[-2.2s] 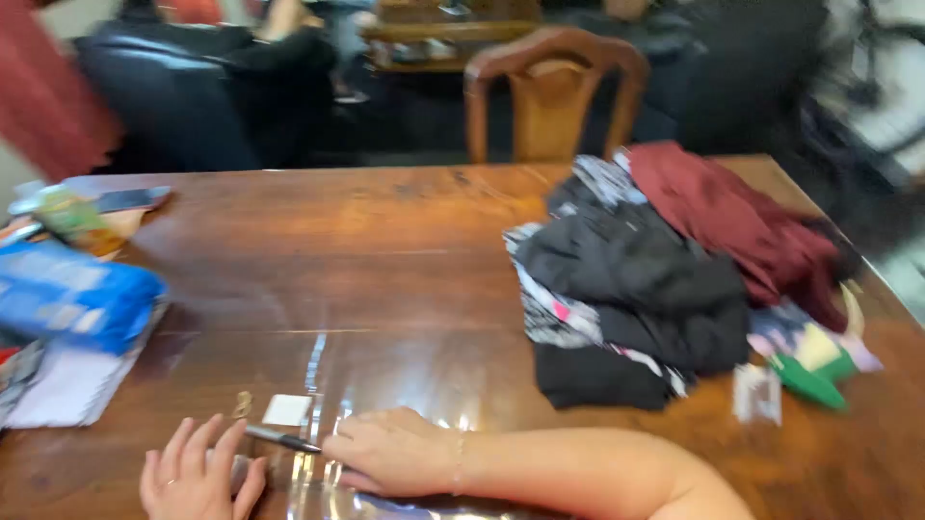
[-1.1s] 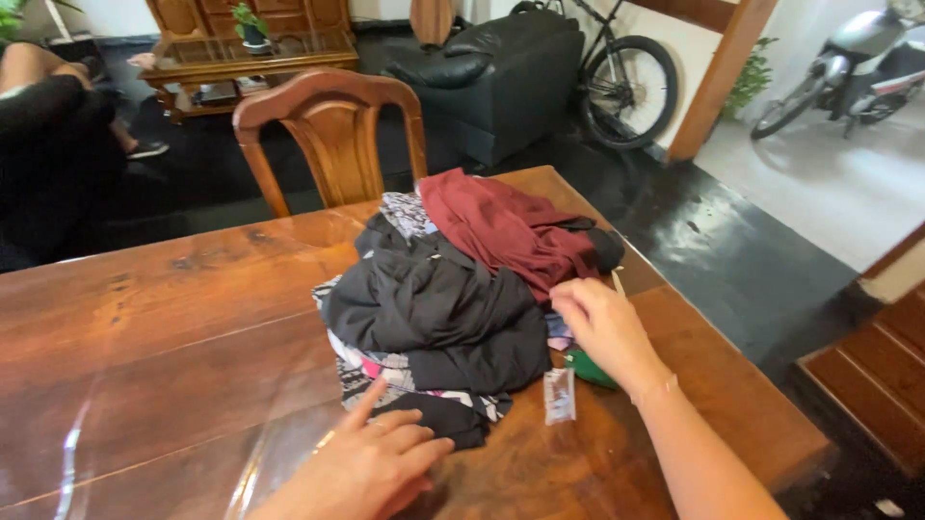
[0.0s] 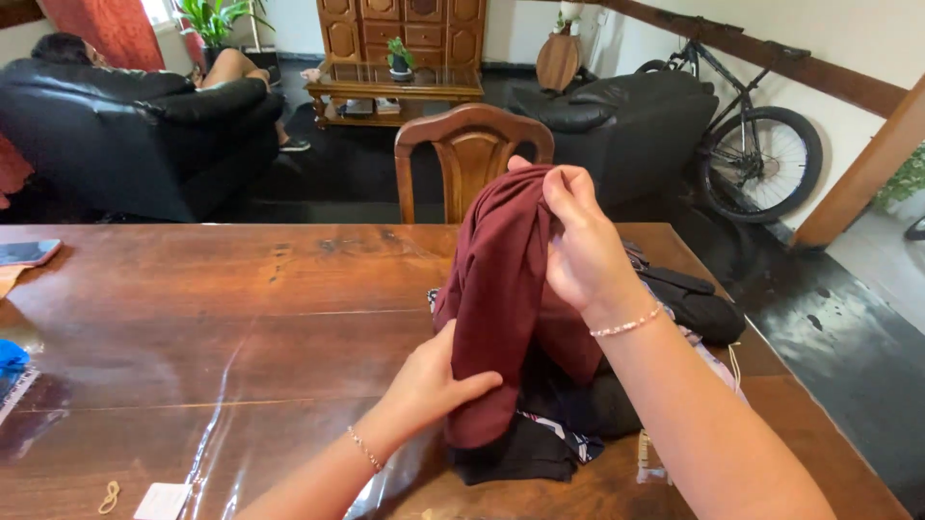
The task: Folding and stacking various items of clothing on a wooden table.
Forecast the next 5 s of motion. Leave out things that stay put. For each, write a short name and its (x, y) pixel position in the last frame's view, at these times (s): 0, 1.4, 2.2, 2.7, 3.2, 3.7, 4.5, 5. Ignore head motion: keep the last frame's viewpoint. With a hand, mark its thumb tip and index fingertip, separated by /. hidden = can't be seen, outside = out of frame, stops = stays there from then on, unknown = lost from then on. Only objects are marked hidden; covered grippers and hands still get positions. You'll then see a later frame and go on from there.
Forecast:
maroon shorts: (499, 296) (415, 276) (395, 270) (438, 295) (432, 370) (460, 246) (345, 361) (343, 462)
left hand: (495, 381)/(483, 335) (405, 97)/(406, 78) (169, 108)/(152, 89) (81, 146)/(55, 142) (400, 191)/(410, 193) (324, 171)/(271, 128) (244, 445)/(277, 404) outside
right hand: (552, 175)/(546, 180) (499, 330)/(496, 285) (606, 163)/(622, 148) (767, 98)/(791, 80) (440, 251)/(447, 202) (561, 128)/(588, 93) (439, 403)/(430, 424) unknown

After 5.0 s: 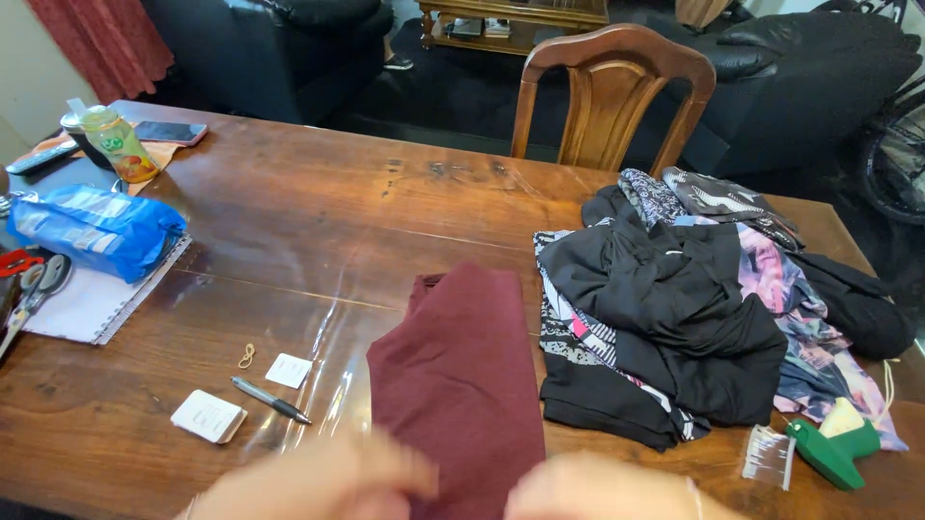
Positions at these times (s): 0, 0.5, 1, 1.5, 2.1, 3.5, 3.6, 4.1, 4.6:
maroon shorts: (457, 383) (455, 393) (454, 395) (461, 393) (451, 390) (451, 378) (454, 371) (516, 191) (549, 204)
left hand: (481, 448)/(498, 451) (419, 309)/(429, 291) (438, 335)/(464, 317) (437, 391)/(435, 385) (406, 296)/(407, 281) (399, 273)/(425, 247) (398, 262)/(429, 236) (422, 115)/(397, 86) (425, 52)/(465, 7)

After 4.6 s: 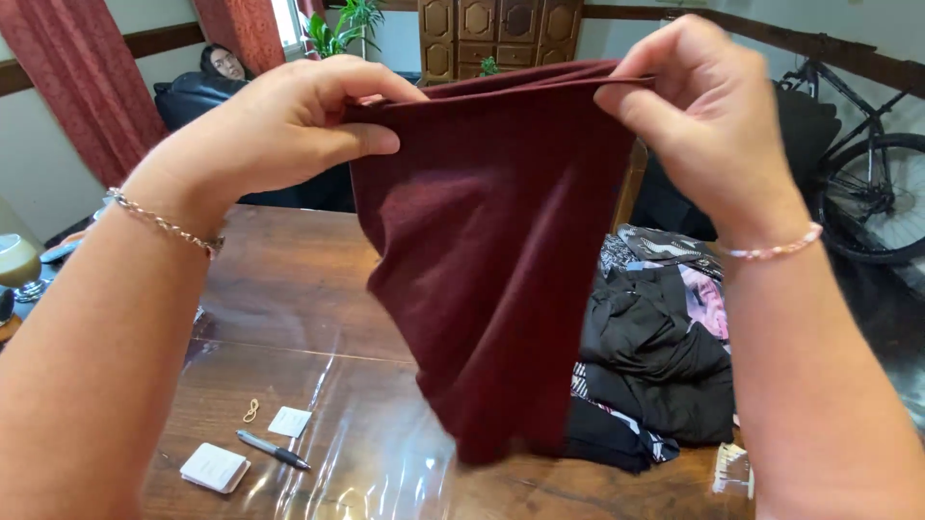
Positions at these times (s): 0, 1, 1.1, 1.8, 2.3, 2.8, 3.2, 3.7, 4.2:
maroon shorts: (491, 246) (495, 407) (493, 410) (479, 466) (480, 450) (485, 430) (487, 422) (486, 433) (475, 424)
left hand: (394, 147)/(419, 118) (412, 354)/(433, 368) (409, 354)/(432, 366) (499, 417)/(498, 403) (465, 450)/(460, 430) (421, 395)/(409, 384) (467, 353)/(460, 348) (433, 371)/(455, 371) (436, 330)/(435, 331)
right hand: (600, 99)/(615, 87) (586, 372)/(587, 364) (582, 383)/(586, 375) (514, 414)/(510, 407) (540, 414)/(546, 409) (582, 357)/(588, 353) (570, 350)/(575, 340) (531, 454)/(563, 457) (523, 463)/(552, 445)

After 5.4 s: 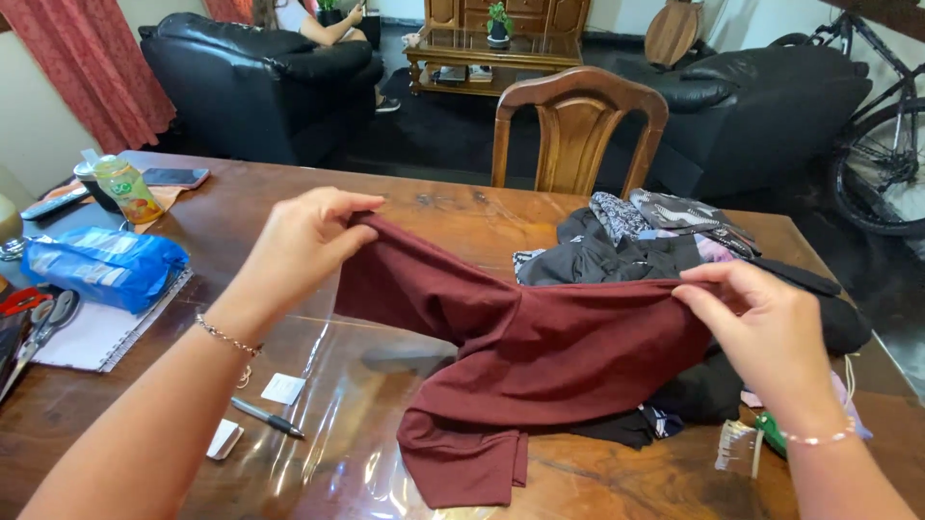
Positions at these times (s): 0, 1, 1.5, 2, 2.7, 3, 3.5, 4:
maroon shorts: (520, 354) (539, 266) (586, 232) (678, 274) (614, 242) (570, 322) (508, 267) (490, 221)
left hand: (368, 232)/(380, 208) (333, 1)/outside (588, 33)/(597, 10) (574, 350)/(547, 318) (551, 238)/(543, 117) (576, 208)/(571, 215) (509, 127)/(510, 129) (398, 175)/(403, 149)
right hand: (684, 295)/(682, 283) (905, 36)/(921, 57) (560, 94)/(605, 35) outside (686, 85)/(658, 82) (582, 230)/(594, 200) (607, 305)/(603, 298) (625, 84)/(620, 48)

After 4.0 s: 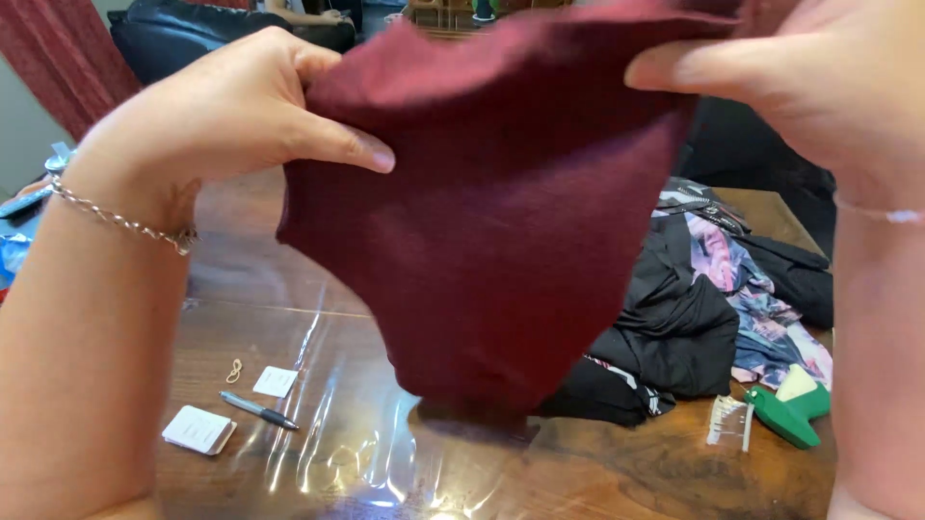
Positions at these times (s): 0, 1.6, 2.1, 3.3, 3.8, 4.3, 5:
maroon shorts: (484, 209) (460, 409) (470, 400) (456, 399) (454, 400) (451, 419) (438, 357)
right hand: (621, 62)/(616, 24) outside/(559, 507) (492, 327)/(495, 291) (480, 333)/(495, 287) unknown

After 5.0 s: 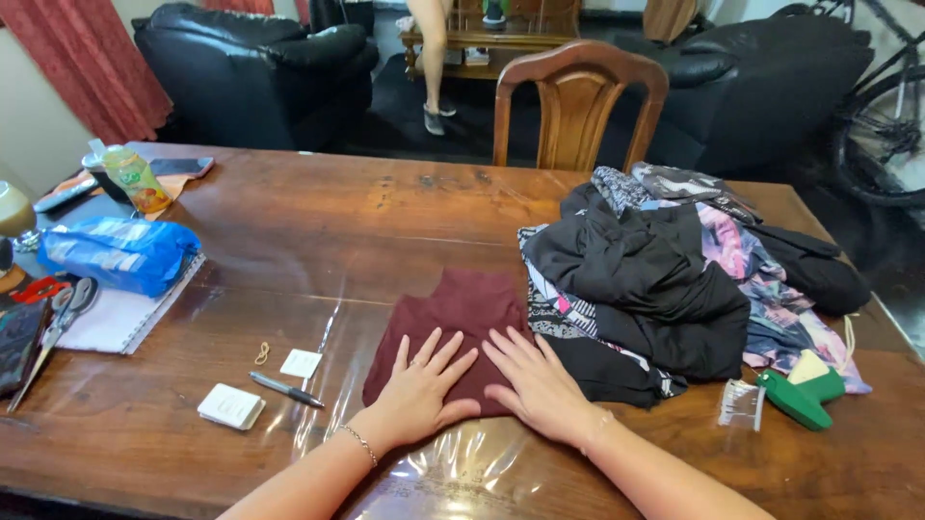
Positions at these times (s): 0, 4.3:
maroon shorts: (451, 339) (479, 400)
left hand: (477, 411)/(475, 352) (352, 450)/(353, 404)
right hand: (488, 395)/(484, 347) (508, 342)/(520, 337)

